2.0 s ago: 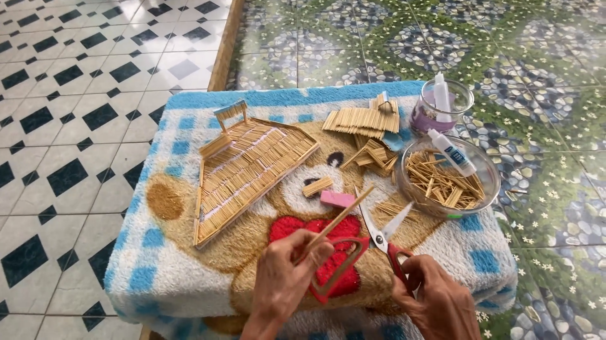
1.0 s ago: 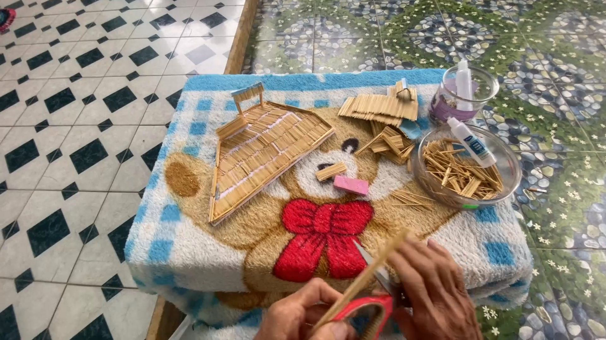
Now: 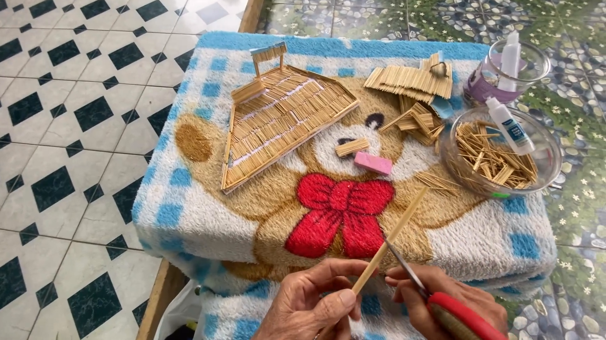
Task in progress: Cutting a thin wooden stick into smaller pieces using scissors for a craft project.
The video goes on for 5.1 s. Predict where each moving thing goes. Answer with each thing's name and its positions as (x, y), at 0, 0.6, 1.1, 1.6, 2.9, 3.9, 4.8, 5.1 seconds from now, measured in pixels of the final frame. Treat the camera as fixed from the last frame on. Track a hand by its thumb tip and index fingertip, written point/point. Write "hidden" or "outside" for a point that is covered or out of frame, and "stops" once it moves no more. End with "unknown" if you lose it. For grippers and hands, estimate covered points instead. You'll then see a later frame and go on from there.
red-handled scissors: (428, 298) (603, 332) (590, 280) (570, 277) (561, 277) (564, 281) (560, 267) (558, 265)
long thin wooden stick: (383, 249) (518, 242) (565, 249) (564, 247) (550, 241) (545, 246) (548, 245) (543, 242)
left hand: (355, 294)/(372, 268) (491, 248)/(508, 243) (557, 251)/(543, 246) (547, 250)/(545, 245) (543, 247)/(541, 243) (537, 252)/(536, 244) (532, 246)/(536, 242) (535, 245)/(534, 241)
right hand: (402, 276)/(394, 270) (574, 313)/(559, 301) (574, 277)/(592, 284) (557, 269)/(573, 278) (549, 268)/(555, 292) (543, 267)/(552, 295) (539, 259)/(544, 285) (543, 260)/(543, 284)

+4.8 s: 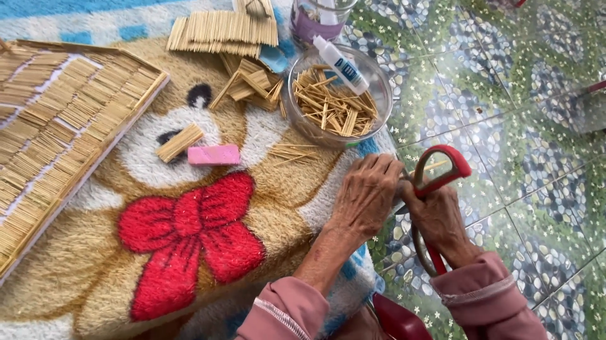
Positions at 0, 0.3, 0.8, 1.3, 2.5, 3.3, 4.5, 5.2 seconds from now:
red-handled scissors: (415, 189) (413, 188) (416, 195) (413, 190) (416, 188) (423, 192) (415, 195) (416, 202)
right hand: (399, 189)/(408, 209) (402, 189)/(407, 208) (403, 192)/(411, 216) (403, 190)/(409, 212) (405, 189)/(410, 208) (415, 192)/(421, 208) (406, 193)/(412, 206) (405, 197)/(410, 216)

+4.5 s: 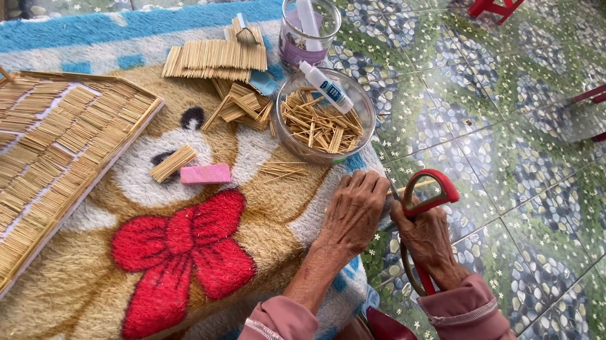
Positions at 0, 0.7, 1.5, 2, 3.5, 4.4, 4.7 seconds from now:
red-handled scissors: (402, 208) (403, 215) (402, 214) (399, 207) (419, 221) (322, 274) (295, 289)
long thin wooden stick: (388, 194) (388, 194) (388, 192) (387, 191) (390, 195) (189, 303) (176, 333)
left hand: (388, 197)/(380, 196) (384, 199)/(380, 194) (376, 194)/(380, 193) (378, 196)/(379, 193) (380, 200)/(382, 197) outside/(208, 327) outside
right hand: (393, 206)/(401, 219) (393, 210)/(399, 229) (391, 207)/(401, 230) (389, 204)/(397, 230) (407, 217)/(409, 236) unknown

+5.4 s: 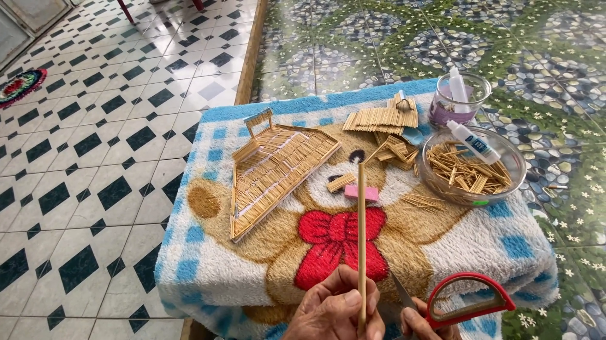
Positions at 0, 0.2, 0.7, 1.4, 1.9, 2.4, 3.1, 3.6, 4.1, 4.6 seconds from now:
red-handled scissors: (422, 316) (424, 316) (424, 316) (424, 315) (425, 317) outside (555, 279) (559, 266) (556, 266) (553, 267)
long thin wooden stick: (362, 250) (371, 251) (379, 250) (380, 252) (381, 253) (541, 244) (536, 244) (532, 242) (530, 240) (525, 240)
left hand: (357, 294)/(365, 294) (360, 301)/(375, 289) (360, 301)/(379, 279) (360, 303)/(381, 284) (363, 302)/(382, 288) (519, 245)/(523, 246) (531, 245)/(523, 243) (532, 240)/(525, 242) (530, 239)/(527, 238) (527, 243)/(524, 241)
right hand: (402, 308)/(406, 330) (405, 308)/(408, 329) (407, 309)/(408, 329) (409, 308)/(408, 329) (408, 306)/(411, 329) outside (546, 276)/(559, 298) (551, 262)/(563, 286) (545, 262)/(561, 292) (539, 262)/(554, 289)

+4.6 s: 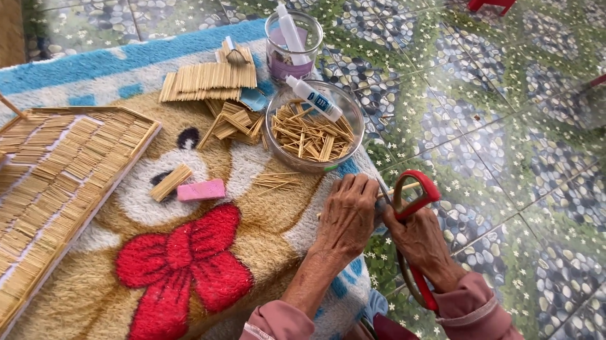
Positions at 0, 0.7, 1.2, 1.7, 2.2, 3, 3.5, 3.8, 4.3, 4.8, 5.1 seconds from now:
red-handled scissors: (395, 211) (393, 208) (422, 227) (408, 213) (399, 214) (393, 207) (400, 219) (398, 214) stops
right hand: (385, 209)/(398, 230) (385, 207)/(396, 230) (404, 214)/(409, 230) (403, 210)/(408, 211) (395, 212)/(402, 219) (377, 200)/(384, 205) (394, 216)/(396, 220) (389, 210)/(387, 218) (389, 210)/(389, 228) (391, 211)/(390, 232) (388, 205)/(387, 229)

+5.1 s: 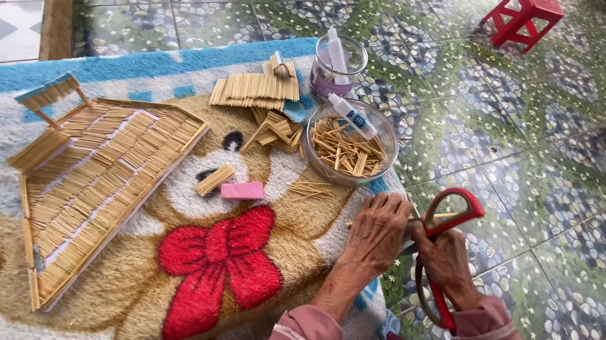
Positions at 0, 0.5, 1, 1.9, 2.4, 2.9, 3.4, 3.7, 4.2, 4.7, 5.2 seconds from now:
red-handled scissors: (422, 232) (425, 239) (423, 233) (423, 232) (424, 238) (424, 238) (421, 233) (423, 239) (421, 235) (422, 246) (421, 249)
left hand: (413, 224)/(406, 216) (403, 219)/(407, 216) (417, 226)/(407, 217) (415, 222)/(405, 219) (409, 222)/(404, 220) (406, 223)/(403, 219) (411, 228)/(403, 219) (411, 225)/(403, 220) (409, 223)/(403, 219) (407, 219)/(405, 218) (407, 224)/(404, 220)
right hand: (414, 225)/(411, 248) (418, 236)/(414, 254) (414, 227)/(409, 250) (413, 229)/(421, 251) (411, 238)/(413, 254) (416, 237)/(420, 254) (408, 229)/(411, 245) (414, 235)/(410, 251) (411, 231)/(415, 251) (416, 245)/(416, 264) (415, 247)/(418, 259)

